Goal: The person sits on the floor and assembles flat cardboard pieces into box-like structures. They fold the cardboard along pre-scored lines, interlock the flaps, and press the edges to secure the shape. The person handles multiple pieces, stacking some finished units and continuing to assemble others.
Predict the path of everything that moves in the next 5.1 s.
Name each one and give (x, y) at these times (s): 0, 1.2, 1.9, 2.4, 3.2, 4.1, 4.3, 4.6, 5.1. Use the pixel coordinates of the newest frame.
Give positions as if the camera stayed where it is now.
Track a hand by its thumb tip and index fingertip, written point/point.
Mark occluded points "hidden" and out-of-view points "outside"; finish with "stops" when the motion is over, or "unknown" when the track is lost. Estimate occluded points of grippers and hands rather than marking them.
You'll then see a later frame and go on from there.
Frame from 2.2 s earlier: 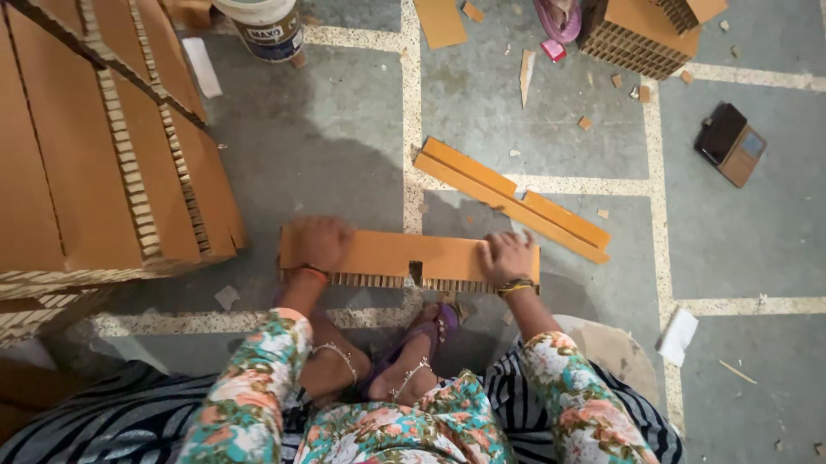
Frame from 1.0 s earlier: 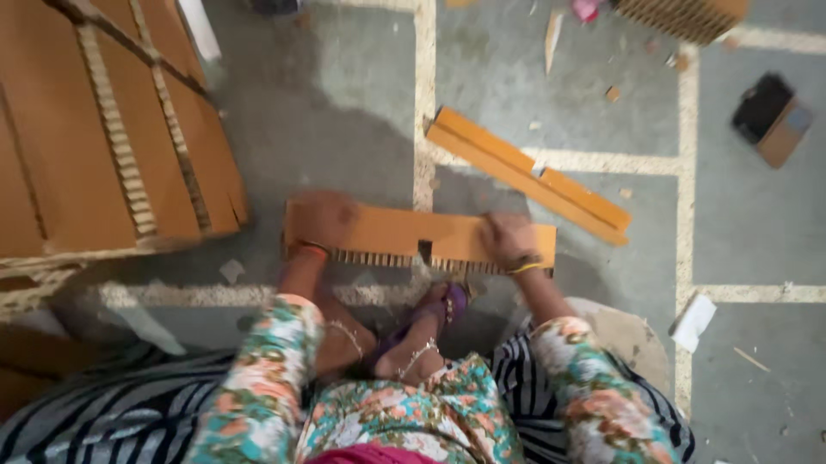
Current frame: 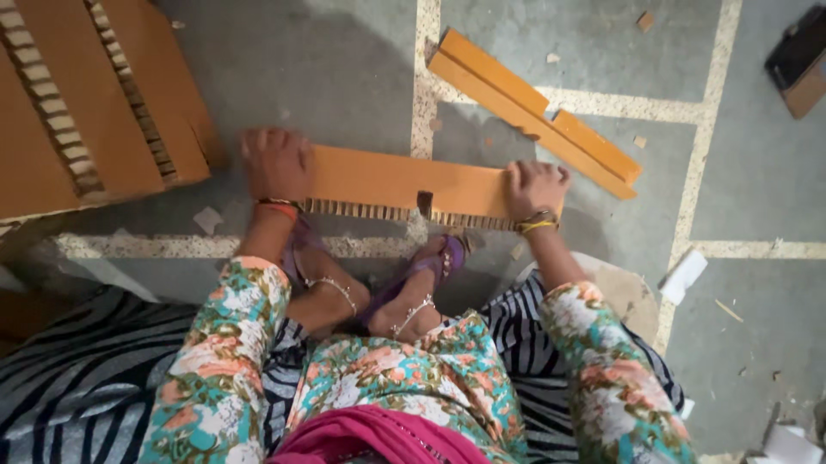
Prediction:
left hand: (311, 148)/(305, 147) (388, 143)/(384, 128) (307, 135)/(320, 142) (352, 151)/(348, 133) (439, 161)/(433, 155) (312, 141)/(307, 139) (313, 143)/(305, 144) (338, 150)/(328, 146) (435, 161)/(424, 160)
right hand: (510, 168)/(513, 170) (449, 167)/(454, 160) (539, 175)/(539, 173) (509, 173)/(519, 169) (438, 164)/(443, 161) (537, 173)/(536, 171) (537, 174)/(537, 172) (516, 178)/(522, 175) (434, 165)/(437, 158)

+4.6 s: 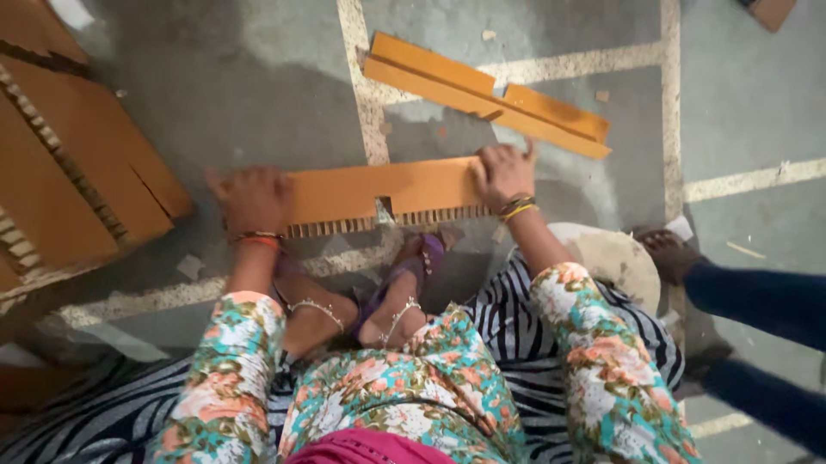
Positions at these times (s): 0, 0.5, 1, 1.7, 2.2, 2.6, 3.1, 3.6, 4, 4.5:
left hand: (288, 177)/(280, 176) (385, 166)/(377, 168) (386, 163)/(378, 162) (274, 170)/(263, 179) (288, 171)/(272, 172) (387, 169)/(373, 164) (384, 166)/(372, 162) (268, 171)/(260, 175) (247, 171)/(241, 175) (278, 178)/(265, 173)
right hand: (470, 164)/(477, 160) (385, 171)/(387, 163) (385, 166)/(391, 161) (483, 155)/(486, 154) (478, 160)/(483, 158) (381, 173)/(386, 160) (382, 167)/(380, 156) (481, 156)/(484, 149) (500, 147)/(498, 150) (464, 161)/(476, 152)

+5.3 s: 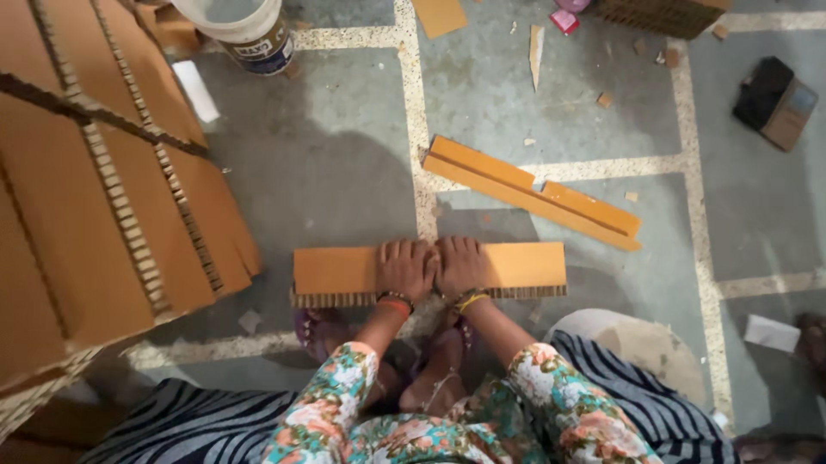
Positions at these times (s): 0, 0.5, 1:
left hand: (436, 258)/(424, 245) (320, 245)/(314, 248) (315, 246)/(310, 250)
right hand: (433, 258)/(440, 245) (517, 245)/(521, 244) (522, 244)/(527, 246)

